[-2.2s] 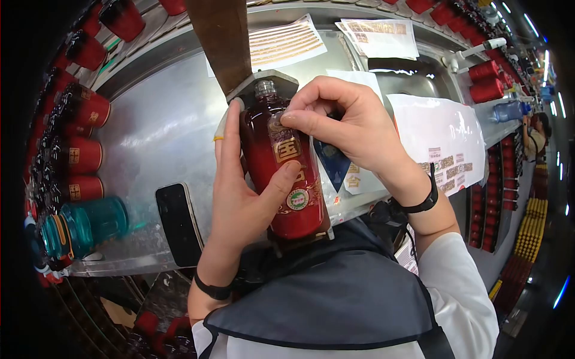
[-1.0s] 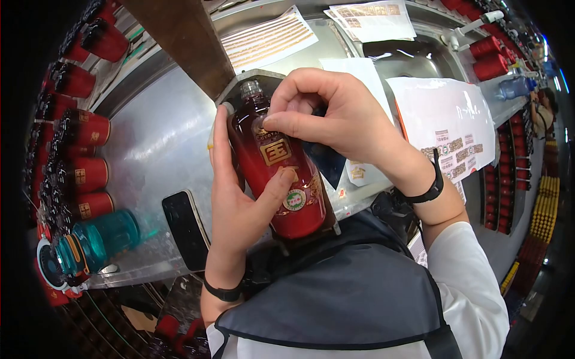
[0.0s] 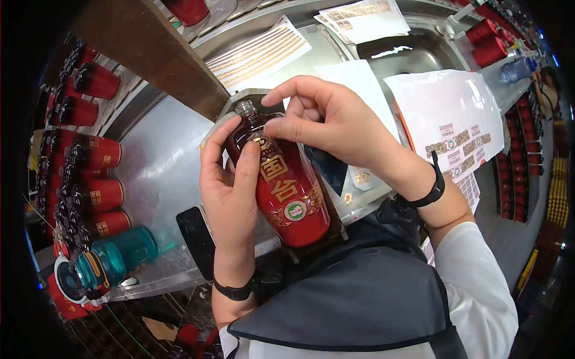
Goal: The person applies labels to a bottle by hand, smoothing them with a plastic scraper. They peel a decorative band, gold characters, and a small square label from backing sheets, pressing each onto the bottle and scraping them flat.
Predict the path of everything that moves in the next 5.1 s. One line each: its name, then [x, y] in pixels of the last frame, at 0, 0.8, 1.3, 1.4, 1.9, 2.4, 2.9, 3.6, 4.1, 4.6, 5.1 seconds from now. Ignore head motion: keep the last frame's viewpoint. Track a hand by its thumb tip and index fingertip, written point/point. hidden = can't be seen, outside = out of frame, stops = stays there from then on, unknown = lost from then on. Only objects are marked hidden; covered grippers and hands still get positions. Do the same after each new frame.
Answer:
blue plastic scraper: [330, 171] [328, 175] [328, 176] [329, 175] [329, 174] [328, 173] [330, 175] [345, 203] [328, 110] [265, 117] [266, 169]
left hand: [249, 145]/[240, 117] [244, 143]/[240, 118] [242, 143]/[238, 119] [248, 144]/[239, 120] [246, 144]/[237, 120] [229, 142]/[237, 119] [243, 153]/[233, 122] [279, 190]/[228, 148] [280, 189]/[226, 147] [283, 192]/[223, 149] [319, 239]/[238, 184]
right hand: [272, 132]/[270, 111] [269, 141]/[268, 117] [270, 142]/[263, 116] [270, 141]/[263, 117] [269, 138]/[262, 117] [270, 139]/[264, 117] [272, 144]/[272, 115] [295, 181]/[287, 121] [326, 87]/[309, 85] [274, 115]/[267, 87] [311, 165]/[263, 160]

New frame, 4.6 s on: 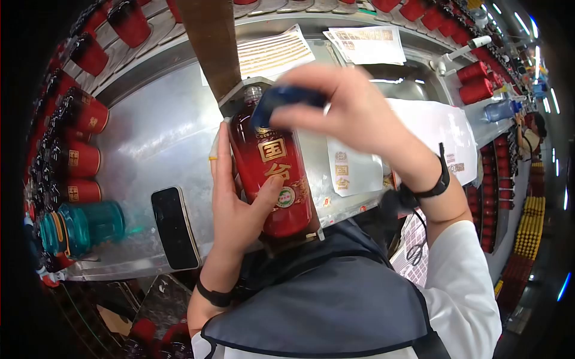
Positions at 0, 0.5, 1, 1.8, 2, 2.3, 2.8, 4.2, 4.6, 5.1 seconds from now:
blue plastic scraper: [282, 101] [274, 147] [277, 164] [280, 257] [287, 148] [296, 117] [271, 163] [442, 164] [441, 173] [436, 127]
gold characters label: [272, 150] [277, 150] [277, 149] [278, 148] [277, 148] [277, 148] [277, 148] [251, 147] stops
small gold text label: [423, 156] [423, 156] [423, 156] [423, 156] [423, 156] [423, 156] [423, 156] hidden [422, 156] [417, 129]
left hand: [277, 179]/[226, 127] [299, 235]/[233, 164] [299, 228]/[233, 160] [294, 223]/[234, 158] [295, 225]/[236, 160] [296, 227]/[237, 160] [298, 229]/[235, 160] [293, 232]/[250, 188] [287, 235]/[239, 196] [282, 227]/[230, 194]
right hand: [292, 100]/[291, 77] [313, 153]/[278, 136] [310, 171]/[279, 157] [303, 253]/[283, 248] [313, 156]/[296, 147] [302, 142]/[291, 121] [299, 167]/[276, 159] [452, 148]/[440, 146] [426, 157]/[429, 147] [416, 120]/[412, 94]

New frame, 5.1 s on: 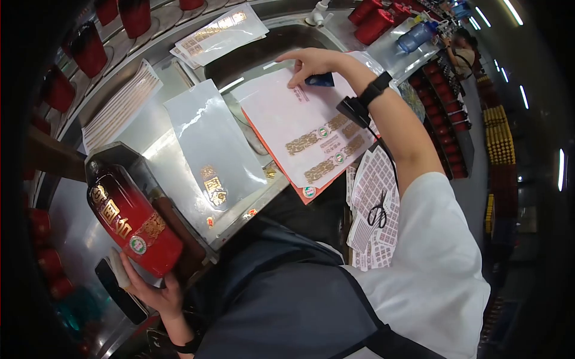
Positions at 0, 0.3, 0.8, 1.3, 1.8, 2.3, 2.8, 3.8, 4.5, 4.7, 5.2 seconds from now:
blue plastic scraper: [320, 80] [314, 69] [278, 114] [183, 268] [204, 264] [209, 262] stops
small gold text label: [299, 92] [294, 85] [224, 110] [143, 276] [155, 263] [159, 260] stops
left hand: [168, 266]/[118, 254] [164, 267]/[118, 255] [166, 259]/[116, 243] [172, 271]/[113, 241] [143, 263]/[119, 233] [145, 262]/[123, 233] [145, 261]/[123, 233] [144, 259]/[123, 232] stops
right hand: [289, 84]/[279, 59] [289, 80]/[285, 69] [236, 102]/[238, 96] [161, 270]/[156, 266] [171, 249]/[174, 242] [169, 252]/[160, 217] [166, 252]/[159, 216] [162, 255]/[158, 215] [161, 252]/[157, 216] stops

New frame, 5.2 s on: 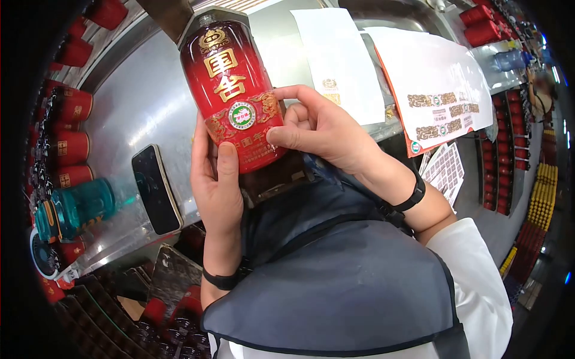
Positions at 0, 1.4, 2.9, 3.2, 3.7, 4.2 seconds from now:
blue plastic scraper: [322, 169] hidden [320, 162] [318, 164] [321, 164] [292, 124]
gold characters label: [221, 62] [219, 63] [233, 57] [230, 57] [232, 57] [225, 61]
left hand: [225, 140]/[209, 109] [229, 141]/[209, 110] [230, 155]/[195, 112] [222, 154]/[198, 110] [239, 144]/[201, 104] [270, 166]/[190, 106]

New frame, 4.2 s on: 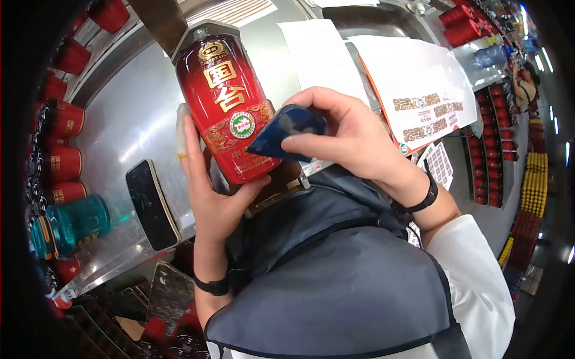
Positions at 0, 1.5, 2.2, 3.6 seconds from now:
red glass bottle: [226, 106] [228, 107] [228, 106] [256, 91]
blue plastic scraper: [287, 133] [313, 105] [300, 151] [358, 78]
gold characters label: [220, 74] [216, 79] [219, 79] [253, 67]
small gold text label: [251, 157] [250, 160] [252, 159] [284, 147]
left hand: [267, 175]/[186, 118] [260, 166]/[193, 122] [259, 165]/[193, 124] [285, 164]/[220, 121]
right hand: [291, 149]/[280, 115] [310, 119]/[307, 97] [309, 156]/[287, 138] [348, 103]/[345, 78]

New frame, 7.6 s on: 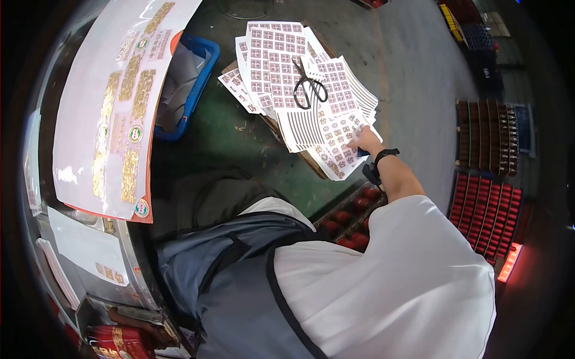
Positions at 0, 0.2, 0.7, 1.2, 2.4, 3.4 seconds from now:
red glass bottle: [121, 343] [122, 341] [123, 337] [122, 342] [130, 348] [131, 356]
blue plastic scraper: [363, 151] [364, 148] [369, 135] [380, 142] [372, 141] [411, 151]
bunch of gold label sheets: [341, 135] [343, 136] [347, 133] [353, 141] [354, 126] [401, 123]
left hand: outside/[100, 358] outside/[101, 356] [119, 358]/[98, 349] outside/[102, 351] outside outside
right hand: [349, 147]/[363, 129] [349, 146]/[358, 136] [359, 130]/[366, 120] [366, 143]/[369, 133] [359, 136]/[361, 122] [404, 135]/[405, 135]

